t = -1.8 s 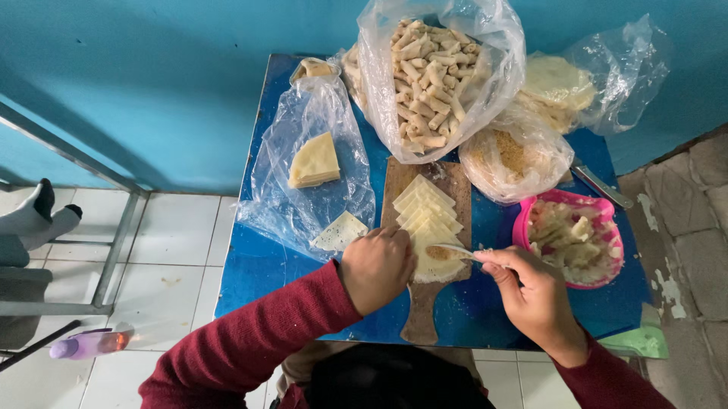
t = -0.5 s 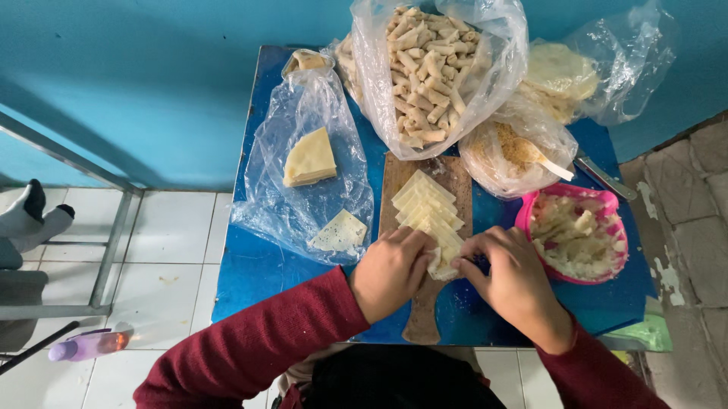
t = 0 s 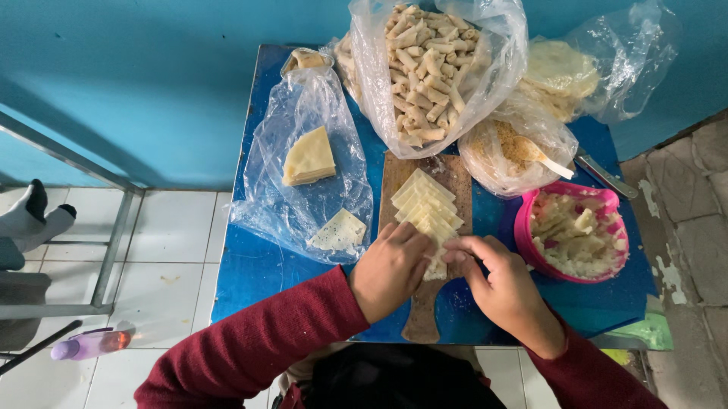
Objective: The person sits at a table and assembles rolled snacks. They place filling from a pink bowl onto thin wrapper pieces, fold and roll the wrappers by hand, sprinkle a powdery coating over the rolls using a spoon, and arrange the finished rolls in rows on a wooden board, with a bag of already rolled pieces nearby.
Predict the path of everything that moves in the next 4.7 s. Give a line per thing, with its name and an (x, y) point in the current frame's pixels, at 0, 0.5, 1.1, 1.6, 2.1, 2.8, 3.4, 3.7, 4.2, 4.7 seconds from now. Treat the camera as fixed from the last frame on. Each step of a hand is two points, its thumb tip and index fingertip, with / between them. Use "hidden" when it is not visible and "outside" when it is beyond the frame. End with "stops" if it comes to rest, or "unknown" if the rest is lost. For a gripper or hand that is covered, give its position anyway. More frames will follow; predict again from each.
thin pale yellow wrapper: (437, 260) (435, 263) (429, 254) (431, 264) (430, 263) (430, 248) (434, 226) (451, 216) hidden hidden
left hand: (426, 263)/(431, 253) (436, 293)/(428, 257) (416, 263)/(418, 250) (413, 277)/(420, 263) (413, 273)/(420, 259) (415, 263)/(423, 249) (422, 255)/(421, 221) (426, 252)/(420, 222) (432, 249)/(420, 231) (424, 246)/(404, 235)
right hand: (462, 256)/(453, 244) (451, 269)/(448, 261) (444, 260)/(442, 250) (444, 263)/(438, 257) (439, 263)/(438, 257) (447, 254)/(434, 244) (440, 240)/(441, 224) (458, 223)/(454, 219) (530, 127)/(527, 115) (546, 156)/(549, 144)

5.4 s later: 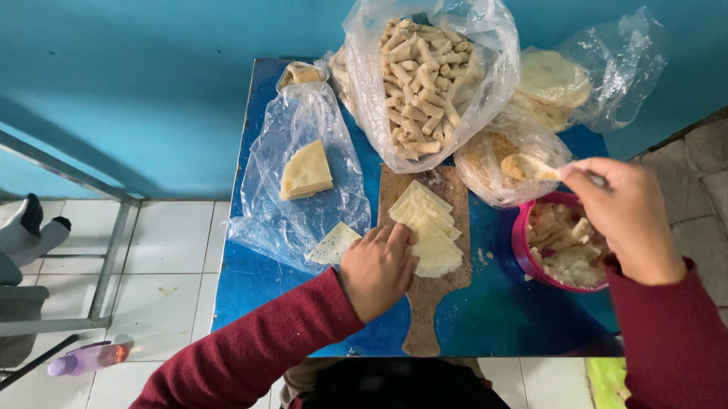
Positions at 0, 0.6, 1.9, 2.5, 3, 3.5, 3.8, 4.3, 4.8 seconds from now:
white plastic spoon: (543, 172) (456, 244) (533, 164) (536, 178) stops
left hand: (413, 259)/(406, 241) (411, 257)/(407, 237) (419, 255)/(419, 235) (425, 265)/(429, 242) (424, 281)/(430, 268) (418, 284)/(429, 267) (429, 293)/(423, 266) (428, 273)/(420, 261) (419, 259)/(421, 253)
right hand: (566, 175)/(566, 174) (481, 255)/(479, 247) (553, 171)/(554, 163) (454, 266)/(463, 260) (456, 265)/(452, 251) (452, 268)/(448, 251) (444, 284)/(441, 266) (439, 265)/(441, 257) (440, 259)/(444, 249)

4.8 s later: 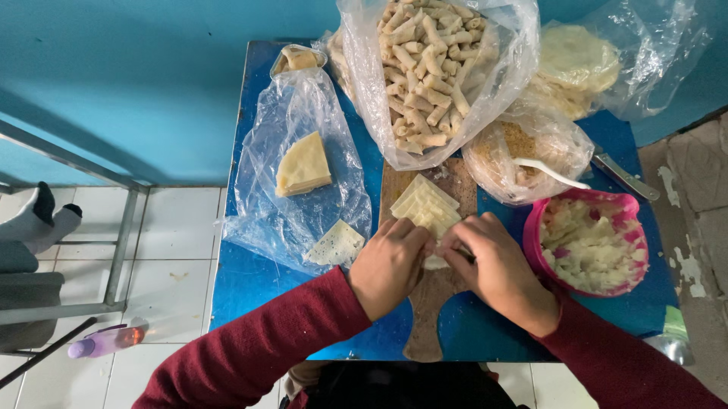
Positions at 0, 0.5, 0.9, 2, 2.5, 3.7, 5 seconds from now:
thin pale yellow wrapper: (436, 252) (436, 254) (436, 259) (434, 244) (434, 237) (429, 217) hidden
left hand: (424, 253)/(426, 246) (422, 265)/(426, 249) (424, 267)/(432, 247) (419, 255)/(423, 244) (415, 248)/(420, 237) (413, 234)/(419, 204) (408, 228)/(412, 218)
right hand: (445, 252)/(450, 243) (446, 264)/(452, 248) (446, 260)/(445, 250) (448, 247)/(441, 239) (444, 238)/(442, 229) (452, 233)/(443, 219) (545, 166)/(554, 154)

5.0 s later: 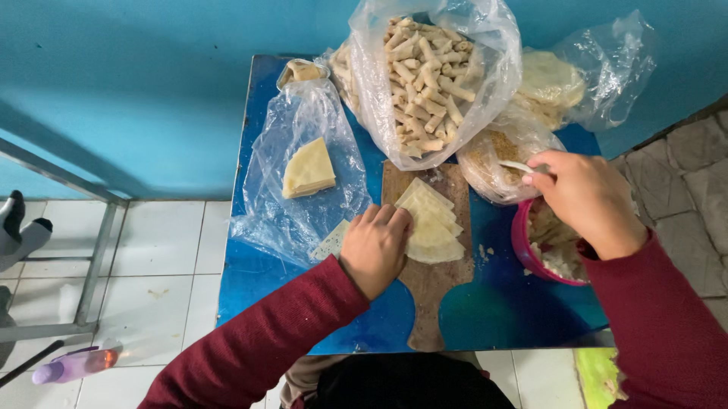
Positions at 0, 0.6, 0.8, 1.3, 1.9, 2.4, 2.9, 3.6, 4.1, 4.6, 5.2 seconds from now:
white plastic spoon: (526, 168) (517, 146) (515, 139) (524, 151) (469, 228) (480, 214) (529, 168) stops
left hand: (403, 234)/(407, 224) (411, 239)/(400, 228) (411, 241)/(401, 229) (412, 248)/(397, 243) (407, 255)/(392, 246) (413, 252)/(404, 241) (428, 250)/(423, 239) (421, 260)/(423, 246) (417, 272)/(433, 254) (422, 279)/(420, 250) (419, 245)/(419, 236)
right hand: (527, 176)/(533, 165) (527, 158)/(529, 144) (527, 149)/(535, 149) (540, 144)/(544, 147) (493, 230)/(493, 226) (506, 245)/(505, 223) (453, 249)/(462, 242) (453, 250)/(451, 237) (452, 257)/(449, 237) (437, 260)/(440, 251) (437, 247)/(435, 239)

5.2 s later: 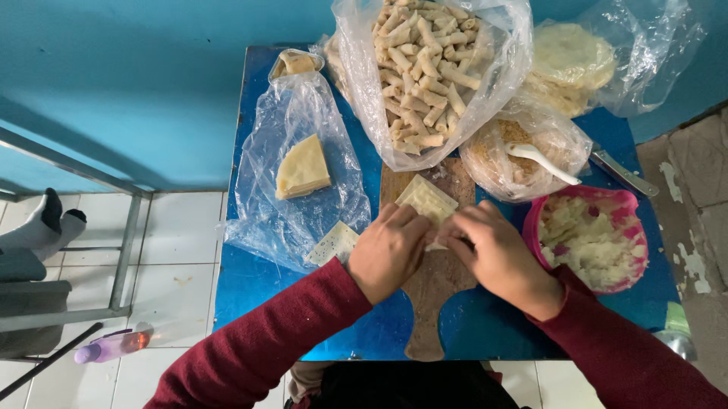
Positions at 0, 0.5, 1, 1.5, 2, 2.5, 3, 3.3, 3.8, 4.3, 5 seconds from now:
white plastic spoon: (544, 161) (544, 161) (544, 161) (544, 161) (544, 161) (544, 161) (542, 158) (541, 156) (532, 146) (512, 182) (466, 218)
thin pale yellow wrapper: (435, 237) (432, 236) (432, 234) (433, 228) (428, 212) (454, 193) hidden hidden hidden hidden hidden
left hand: (426, 241)/(426, 231) (419, 240)/(422, 235) (414, 248)/(421, 235) (416, 243)/(420, 230) (415, 229)/(419, 204) (420, 226)/(417, 204) (419, 226)/(414, 212) (415, 225)/(409, 213) (409, 225)/(399, 219) (414, 223)/(406, 216) (413, 225)/(414, 204)
right hand: (446, 243)/(444, 234) (445, 238)/(442, 233) (447, 237)/(442, 230) (443, 229)/(443, 221) (448, 227)/(437, 211) (454, 195)/(450, 186) (518, 142)/(533, 118) (547, 174)/(551, 155) (556, 143)/(557, 151) (550, 188)/(545, 181) (493, 226)/(490, 220)

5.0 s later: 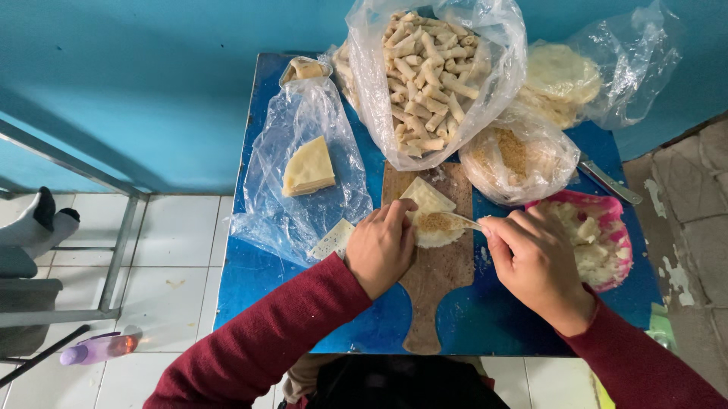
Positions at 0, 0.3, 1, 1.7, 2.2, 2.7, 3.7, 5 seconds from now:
white plastic spoon: (462, 222) (461, 221) (535, 165) stops
thin pale yellow wrapper: (436, 227) (436, 227) (433, 226) (431, 225) (429, 229) (428, 227) (425, 222) (428, 205)
left hand: (410, 228)/(411, 208) (419, 233)/(422, 215) (416, 229)/(419, 205) (416, 241)/(425, 223) (419, 258)/(425, 245) (425, 242)/(418, 236) (418, 244)/(420, 228) (418, 224)/(421, 215)
right hand: (487, 230)/(484, 224) (489, 229)/(488, 226) (508, 196)/(519, 177) (441, 245)/(450, 230) (445, 265)/(444, 244) (441, 245)/(442, 236) (440, 242)/(432, 230) (454, 232)/(439, 210)

